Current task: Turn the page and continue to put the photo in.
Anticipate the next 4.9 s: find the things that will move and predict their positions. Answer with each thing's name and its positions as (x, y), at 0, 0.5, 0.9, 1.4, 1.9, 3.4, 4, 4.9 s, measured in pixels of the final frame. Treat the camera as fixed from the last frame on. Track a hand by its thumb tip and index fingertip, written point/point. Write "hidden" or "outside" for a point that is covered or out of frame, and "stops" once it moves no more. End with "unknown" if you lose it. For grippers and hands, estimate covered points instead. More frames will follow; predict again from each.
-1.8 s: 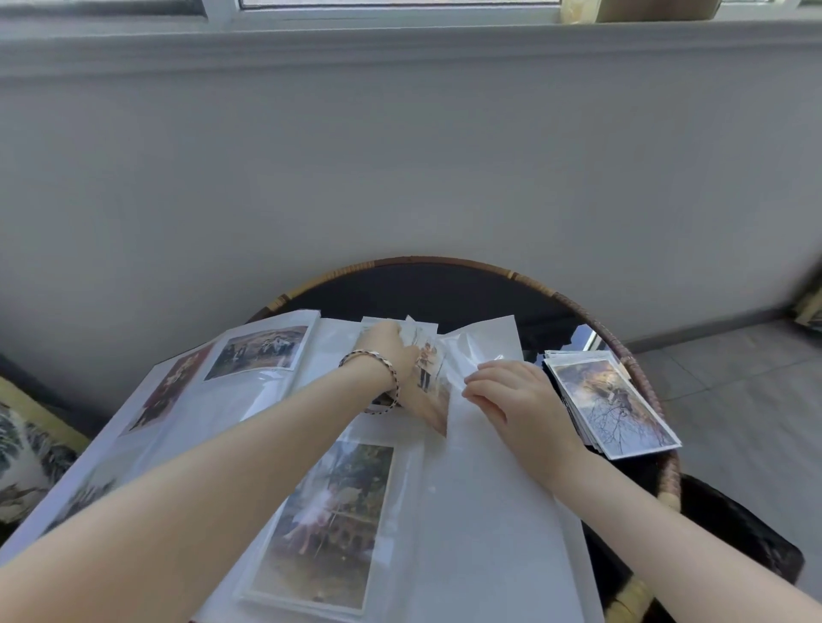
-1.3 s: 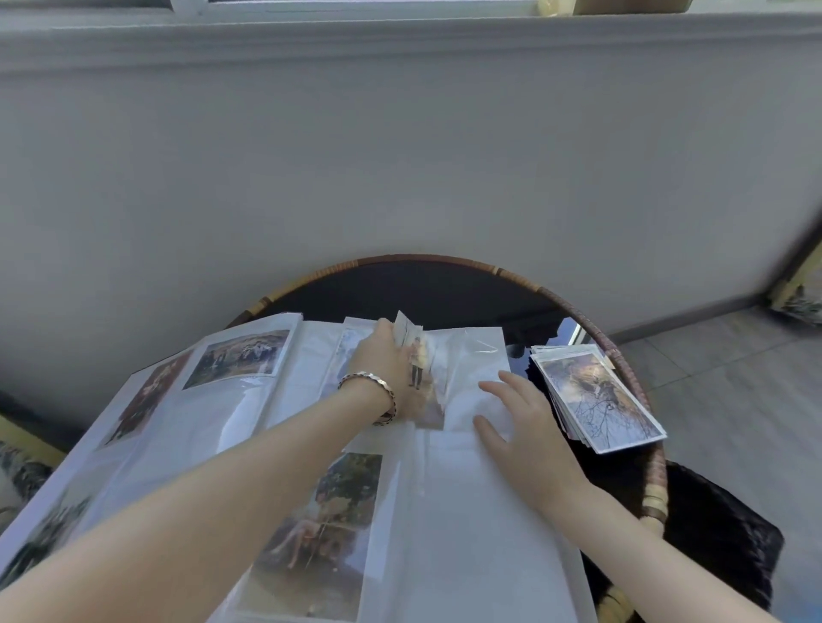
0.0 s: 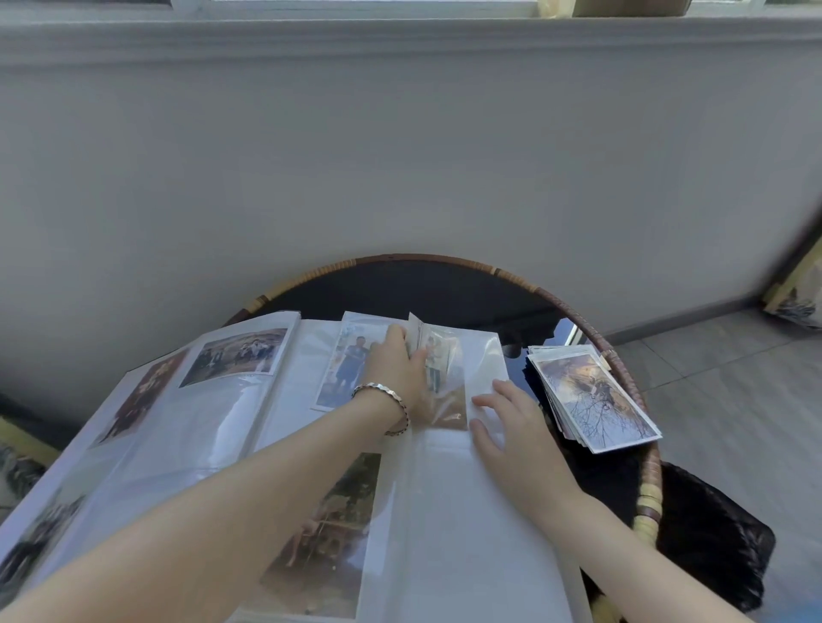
pale photo of a standing person holding a child: (435, 375) (443, 379) (463, 382) (468, 382) (466, 382) (473, 385) stops
photo of bare tree branches and rocks: (596, 401) (596, 401) (596, 401) (596, 401) (596, 401) (587, 404) (570, 417) (362, 433)
left hand: (420, 344)/(414, 345) (408, 359)/(406, 358) (426, 375)/(428, 380) (431, 376)/(434, 384) (437, 381)/(436, 373) (431, 372)/(445, 370) (429, 375)/(437, 373) (351, 430)/(336, 418)
right hand: (472, 414)/(467, 393) (473, 416)/(478, 378) (466, 418)/(488, 371) (465, 419)/(487, 371) (464, 418)/(485, 374) (571, 415)/(586, 430) (582, 415)/(575, 416) (418, 545)/(436, 437)

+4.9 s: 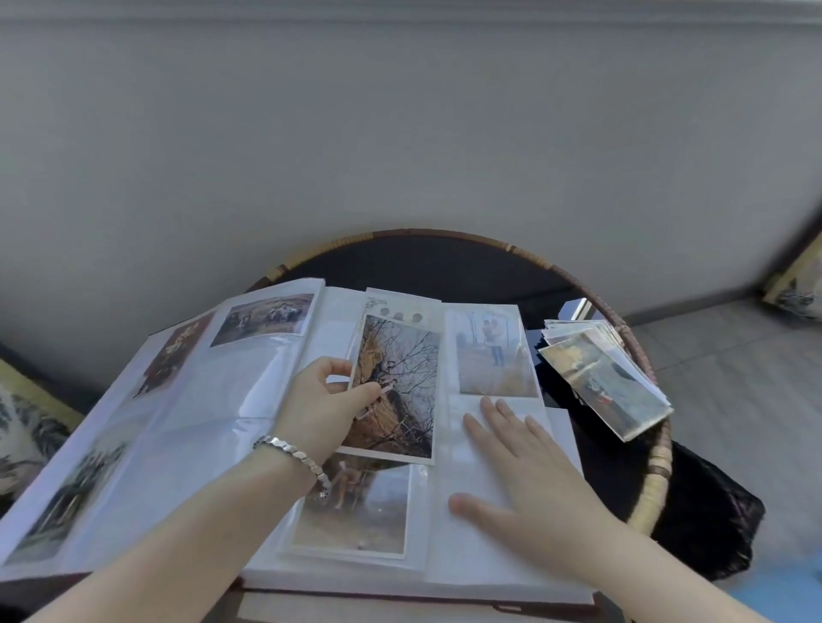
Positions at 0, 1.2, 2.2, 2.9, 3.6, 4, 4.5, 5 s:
photo of bare tree branches and rocks: (393, 388) (423, 449) (431, 463) (454, 484) (483, 489) (512, 490) stops
left hand: (380, 386)/(367, 374) (401, 416)/(409, 399) (429, 468)/(423, 379) (429, 454)/(426, 425) (447, 466)/(438, 463) (475, 488)/(467, 457) (467, 451)/(451, 429) (471, 462)/(459, 415)
right hand: (446, 489)/(459, 396) (473, 434)/(485, 448) (475, 589)/(466, 522) (493, 514)/(487, 445) (509, 486)/(503, 430) (514, 485)/(506, 427) (516, 474)/(510, 423) (521, 474)/(511, 424)

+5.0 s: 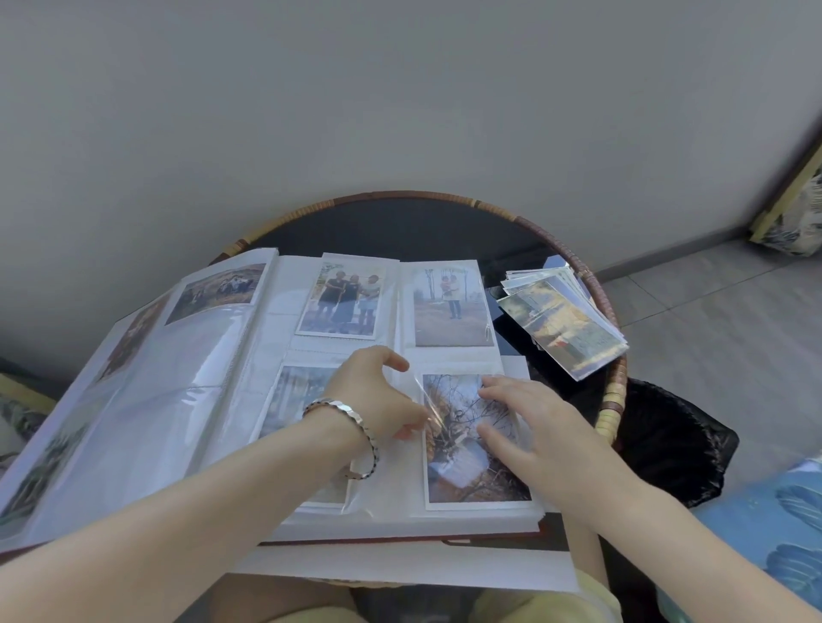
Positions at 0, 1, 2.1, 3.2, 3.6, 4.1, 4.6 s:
photo of bare tree branches and rocks: (474, 438) (457, 417) stops
photo of people on a stone bridge: (563, 328) (549, 321) (233, 315) (64, 319) (37, 345) (48, 347) (56, 355)
left hand: (425, 412)/(413, 369) (413, 341)/(419, 338) (196, 295)/(184, 285) (37, 327)/(30, 330) (11, 358)/(3, 367) (26, 361)/(14, 362) (16, 354)/(14, 355)
right hand: (473, 419)/(465, 372) (582, 396)/(578, 379) (269, 289)/(260, 294) (153, 372)/(152, 363) (142, 363)/(113, 375) (133, 358)/(124, 363) (121, 340)/(124, 345)

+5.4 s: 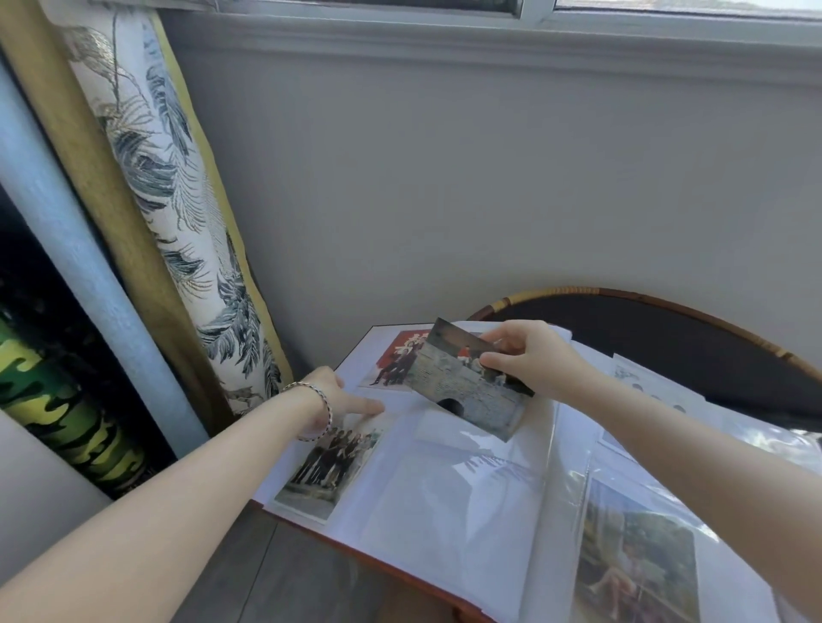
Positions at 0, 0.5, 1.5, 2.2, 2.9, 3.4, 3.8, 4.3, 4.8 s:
photo of people on a stone bridge: (469, 379) (470, 265) (448, 282) (447, 250) (429, 290) (430, 320) (430, 317) (440, 345) (444, 360)
clear plastic album page with photo pockets: (421, 450) (409, 396) (416, 388) (410, 392) (407, 395) (407, 392) (411, 386) stops
left hand: (386, 401)/(344, 385) (367, 270)/(344, 292) (371, 244)/(368, 264) (361, 265)/(358, 284) (359, 264)/(357, 288) (359, 261)/(358, 285) (364, 252)/(365, 273) (357, 269)/(347, 284) (356, 270)/(343, 289)
right hand: (473, 351)/(473, 342) (485, 278)/(489, 265) (460, 286)/(449, 273) (453, 278)/(439, 265) (444, 298)/(423, 277) (446, 313)/(421, 305) (412, 266)/(384, 247) (436, 274)/(418, 277) (421, 293)/(406, 297)

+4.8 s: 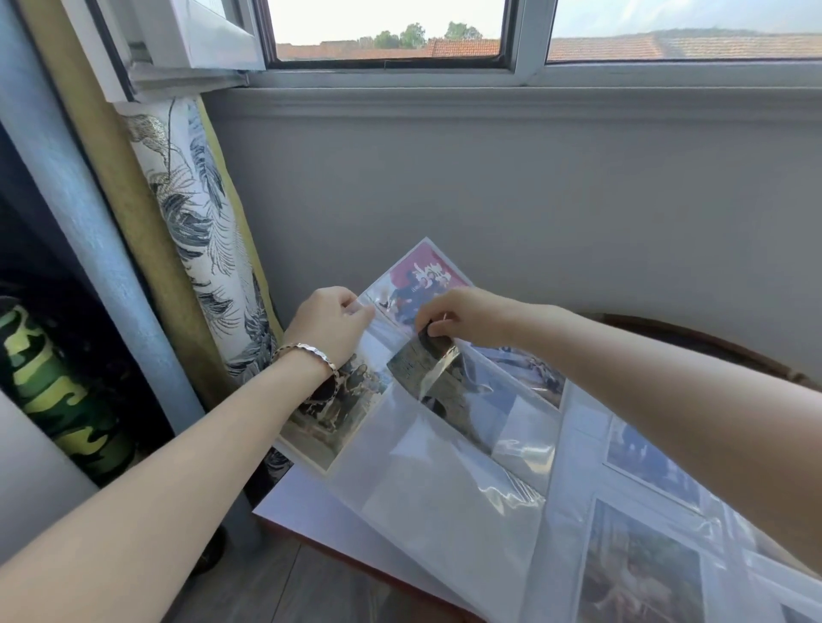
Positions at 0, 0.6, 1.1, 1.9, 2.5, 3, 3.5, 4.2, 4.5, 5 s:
photo of people on a stone bridge: (452, 388) (464, 399) (470, 401) (483, 417) (493, 427) (494, 430) (458, 431) stops
clear plastic album page with photo pockets: (417, 411) (418, 415) (417, 415) (420, 419) (417, 419) (416, 425) (426, 460) stops
left hand: (369, 306)/(358, 324) (369, 303)/(361, 324) (369, 302)/(362, 317) (374, 306)/(365, 321) (370, 305)/(364, 322) (367, 312)/(360, 327) (569, 445)/(559, 403) (542, 479)/(573, 432) (542, 479)/(575, 431) (708, 483)/(670, 447)
right hand: (429, 325)/(416, 329) (429, 333)/(414, 344) (426, 333)/(417, 346) (433, 353)/(421, 367) (449, 370)/(436, 384) (451, 375)/(425, 384) (640, 477)/(625, 474) outside outside outside

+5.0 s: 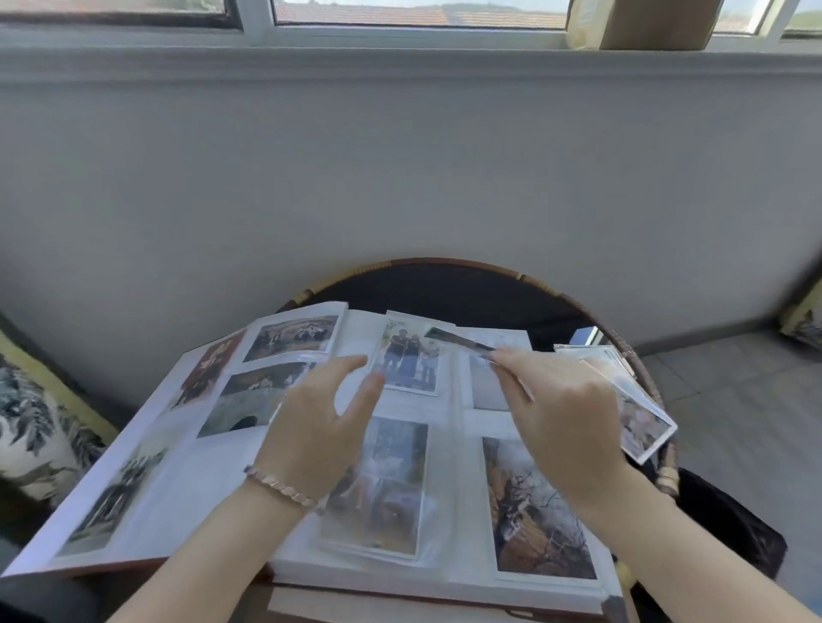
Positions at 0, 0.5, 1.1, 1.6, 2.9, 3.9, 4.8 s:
white-bordered photo of a person in a white top: (473, 344) (249, 453) (254, 400) (259, 387) (58, 208) (17, 259) (82, 251)
clear plastic album page with photo pockets: (199, 437) (199, 437) (199, 437) (197, 448) (175, 411) (191, 416) (202, 427)
left hand: (383, 364)/(375, 349) (283, 394)/(278, 404) (198, 506)/(174, 438) (146, 532)/(156, 446) (149, 359)/(161, 371) (128, 392)/(168, 345) (56, 433)/(114, 396)
right hand: (497, 358)/(489, 354) (270, 403)/(253, 335) (300, 378)/(299, 354) (303, 371)/(297, 351) (144, 275)/(132, 248) (135, 287)/(104, 269) (164, 294)/(148, 277)

